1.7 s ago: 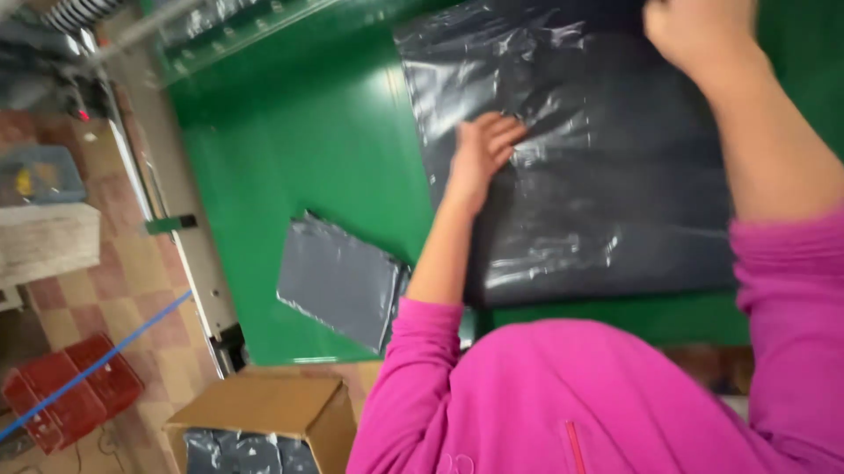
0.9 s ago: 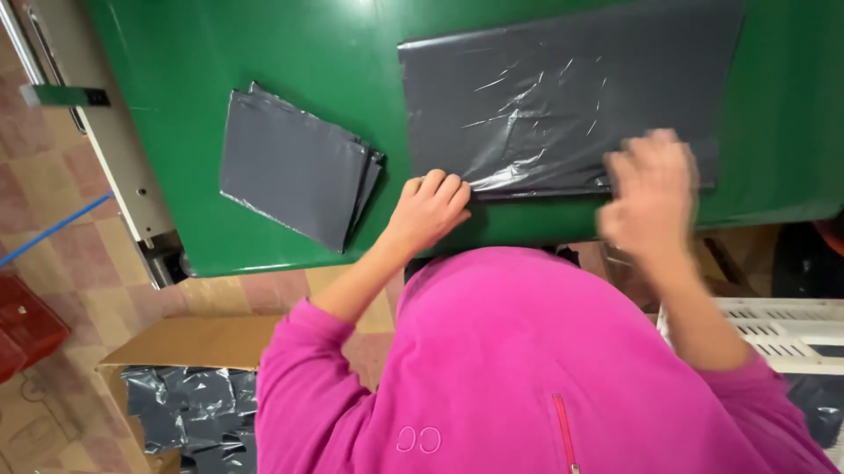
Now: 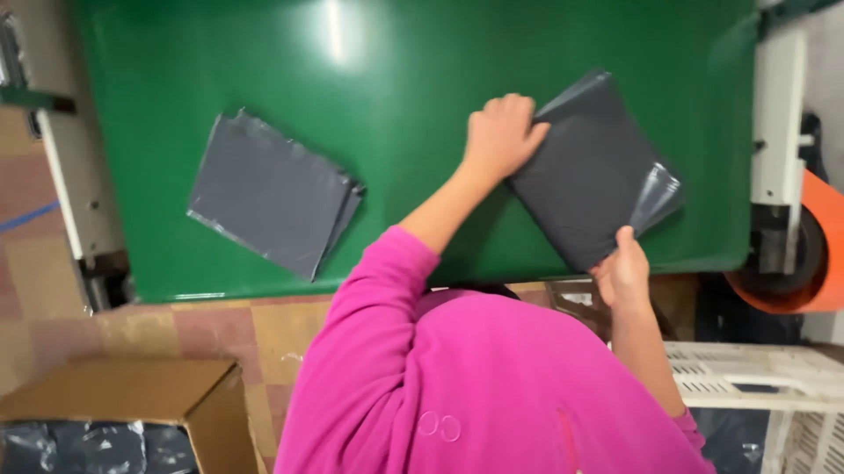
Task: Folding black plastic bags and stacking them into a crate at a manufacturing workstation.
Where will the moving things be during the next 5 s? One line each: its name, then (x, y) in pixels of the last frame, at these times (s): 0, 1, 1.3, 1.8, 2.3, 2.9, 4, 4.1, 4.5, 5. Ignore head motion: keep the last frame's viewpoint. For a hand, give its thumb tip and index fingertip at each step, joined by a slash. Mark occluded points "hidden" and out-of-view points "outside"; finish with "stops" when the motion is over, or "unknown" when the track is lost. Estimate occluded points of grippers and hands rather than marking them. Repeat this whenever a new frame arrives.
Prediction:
large black plastic bag bundle: (596, 171) (330, 167) (329, 204) (516, 284) (683, 348) (629, 327) hidden hidden hidden hidden
narrow black plastic bag bundle: (273, 194) (345, 168) (344, 204) hidden hidden hidden hidden hidden hidden hidden
large black plastic bag bundle: hidden hidden hidden hidden outside outside outside outside outside (376, 84)
left hand: (542, 124)/(524, 115) (284, 146)/(245, 136) (298, 171)/(272, 154) (496, 363)/(504, 366) (581, 371)/(599, 365) (576, 362)/(551, 340) (264, 289)/(286, 289) (263, 290)/(285, 290) (246, 299)/(274, 288) (63, 116)/(91, 103)
right hand: (627, 223)/(605, 216) (368, 204)/(388, 164) (363, 215)/(403, 159) (561, 340)/(584, 323) (695, 383)/(719, 385) (634, 302)/(652, 286) (528, 253)/(510, 238) (527, 256)/(508, 242) (536, 279)/(529, 259) (652, 3)/outside

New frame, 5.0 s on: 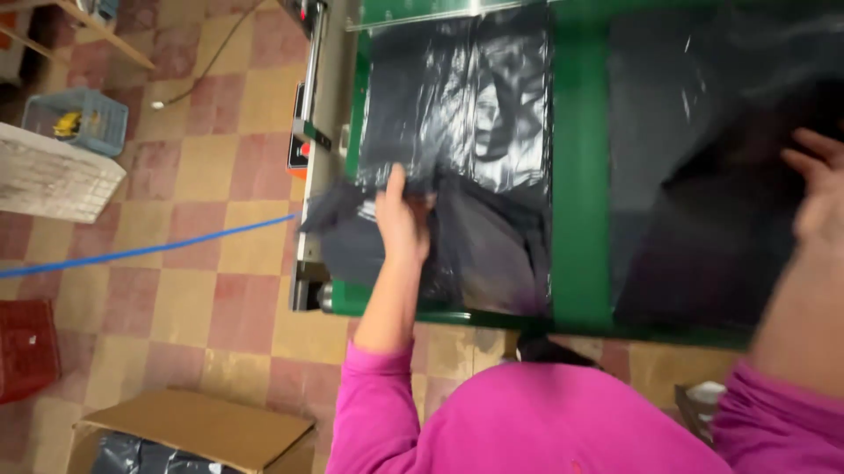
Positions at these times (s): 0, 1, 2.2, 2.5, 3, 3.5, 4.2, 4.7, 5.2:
narrow black plastic bag bundle: (448, 171) (507, 145) (531, 185) (540, 237) (542, 226) (555, 231) (528, 268) (450, 221) (450, 221)
large black plastic bag bundle: (719, 171) (750, 239) (750, 239) (750, 239) (750, 239) (750, 239) (750, 239) (693, 167) (697, 134)
left hand: (397, 167)/(406, 162) (406, 255)/(397, 262) (472, 129)/(534, 144) (414, 173)/(444, 174) (543, 210)/(534, 174) (460, 300)/(452, 295) (481, 238)/(465, 210) (577, 150)/(565, 127) (577, 53)/(573, 45)
right hand: outside/(838, 126) (618, 245)/(628, 242) (622, 110)/(612, 105) (642, 290)/(628, 277) (522, 213)/(532, 179) (508, 303)/(520, 248) (604, 318)/(579, 318) (700, 128)/(696, 100) (756, 41)/(755, 28)

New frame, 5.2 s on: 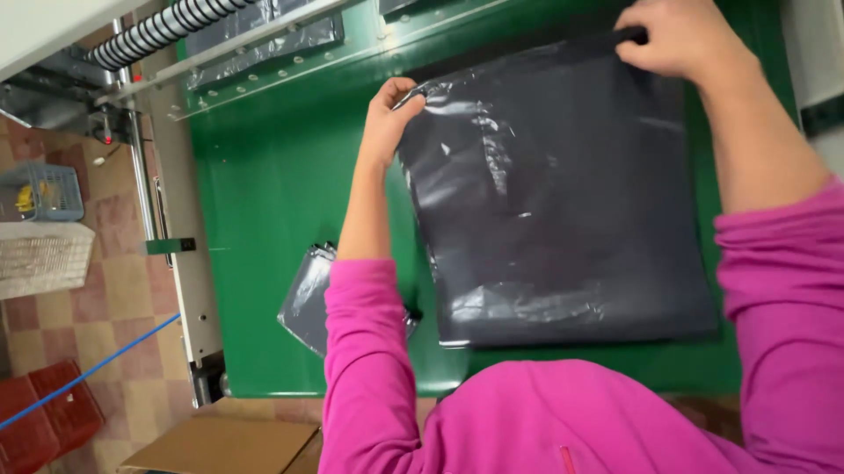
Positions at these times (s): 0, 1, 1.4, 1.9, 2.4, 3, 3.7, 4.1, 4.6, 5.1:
large black plastic bag bundle: (561, 191) (572, 258) (568, 270) (644, 261) (652, 320) (403, 318) (377, 432) (651, 457) (748, 429) (730, 431)
left hand: (426, 103)/(422, 93) (415, 200)/(459, 199) (489, 332)/(487, 327) (565, 202)/(558, 234) (571, 328)/(566, 321) (365, 281)/(344, 270) (361, 407)/(364, 397) outside outside outside
right hand: (626, 50)/(625, 30) (652, 312)/(642, 310) (530, 355)/(532, 311) (670, 328)/(658, 323) (679, 351)/(677, 348) (453, 341)/(460, 315) (437, 391)/(427, 360) outside (796, 470)/(826, 460) (745, 462)/(768, 449)

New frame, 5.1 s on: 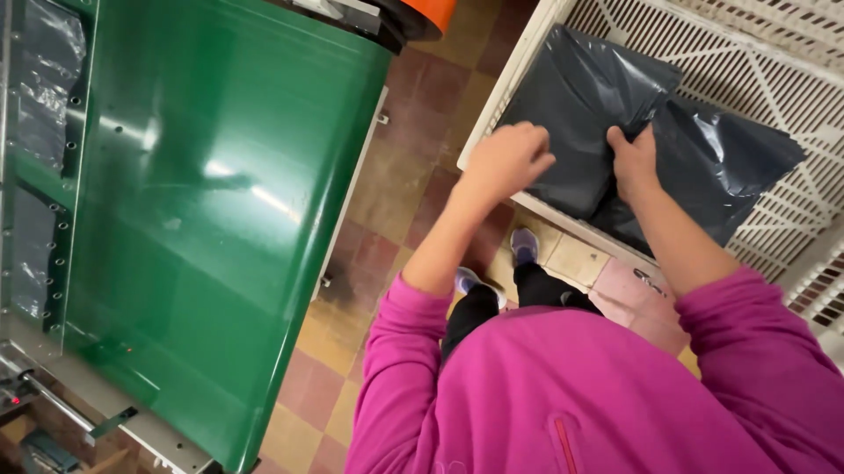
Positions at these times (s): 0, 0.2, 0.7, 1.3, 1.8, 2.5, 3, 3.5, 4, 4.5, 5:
large black plastic bag bundle: (580, 118) (563, 126) (579, 165) hidden hidden hidden hidden hidden hidden hidden hidden
narrow black plastic bag bundle: (33, 253) (33, 253) (33, 253) (33, 253) (33, 253) outside (27, 247) (128, 240) (139, 236) (175, 214) (131, 219)
large black plastic bag bundle: (48, 82) (48, 82) (48, 82) (48, 82) (48, 82) (199, 95) (280, 53) stops
left hand: (550, 158)/(536, 154) (546, 192)/(536, 182) (537, 242)/(525, 223) (257, 361)/(268, 359) (232, 374)/(250, 361) (51, 349)/(59, 337) outside (152, 354)/(157, 362) (110, 212)/(92, 200) (140, 194)/(131, 185) (110, 232)/(148, 211)
right hand: (612, 129)/(624, 107) (610, 122)/(669, 87) (565, 118)/(577, 96) (343, 232)/(350, 219) (330, 216)/(353, 205) (171, 27)/(173, 38) (175, 190)/(190, 204) (256, 205)/(260, 193) (139, 139)/(125, 121) (162, 135)/(156, 116) unknown

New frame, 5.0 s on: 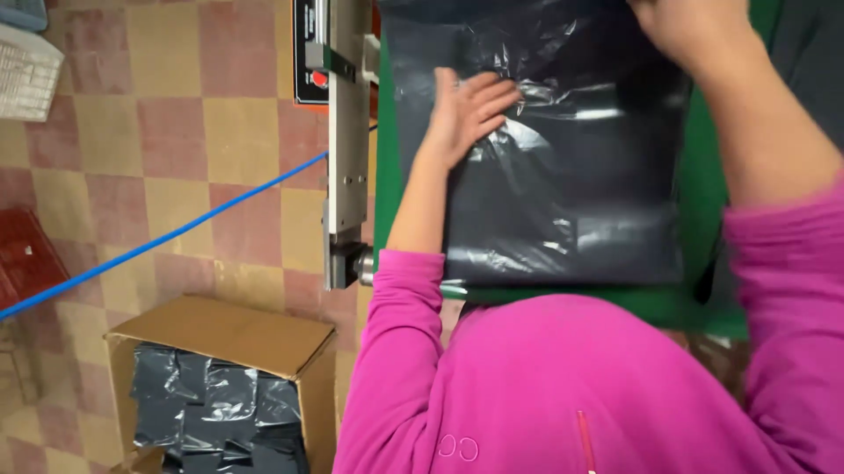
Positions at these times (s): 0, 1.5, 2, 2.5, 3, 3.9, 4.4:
narrow black plastic bag bundle: (547, 145) (591, 217) (590, 205) (540, 172) (510, 168) stops
large black plastic bag bundle: (811, 66) (811, 66) (811, 66) (811, 66) (719, 95) (783, 83) (763, 149)
left hand: (462, 78)/(503, 80) (491, 302)/(485, 301) (508, 156)/(499, 182) (544, 118)/(537, 77) outside (722, 25)/(707, 30) (648, 66)/(653, 66)

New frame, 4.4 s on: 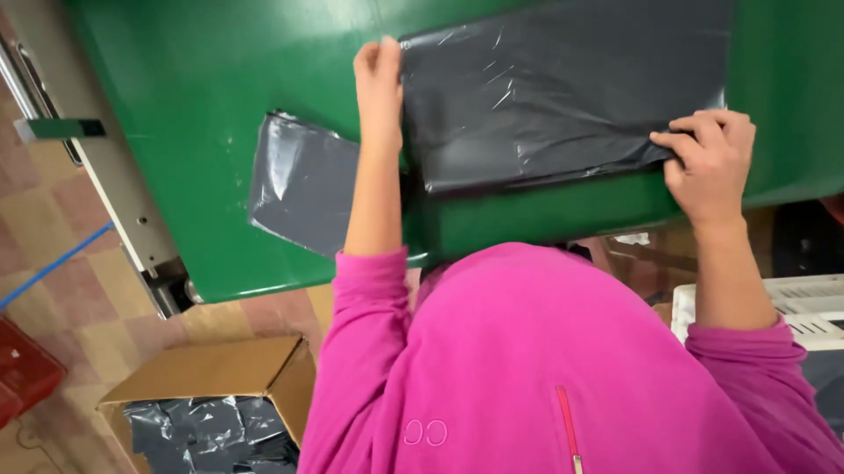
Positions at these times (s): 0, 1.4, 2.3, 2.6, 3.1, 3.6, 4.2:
large black plastic bag bundle: (567, 92) (608, 174) (387, 208) (454, 283) (761, 270) (710, 296) hidden
left hand: (397, 58)/(418, 52) (463, 228)/(447, 213) (344, 204)/(336, 175) (395, 275)/(389, 285) (490, 312)/(496, 298) (487, 328)/(495, 307) (292, 272)/(287, 258)
right hand: (680, 163)/(658, 147) (601, 150)/(602, 117) (417, 200)/(420, 122) (519, 259)/(518, 231) (788, 305)/(806, 295) (652, 331)/(704, 315) (501, 224)/(508, 206)

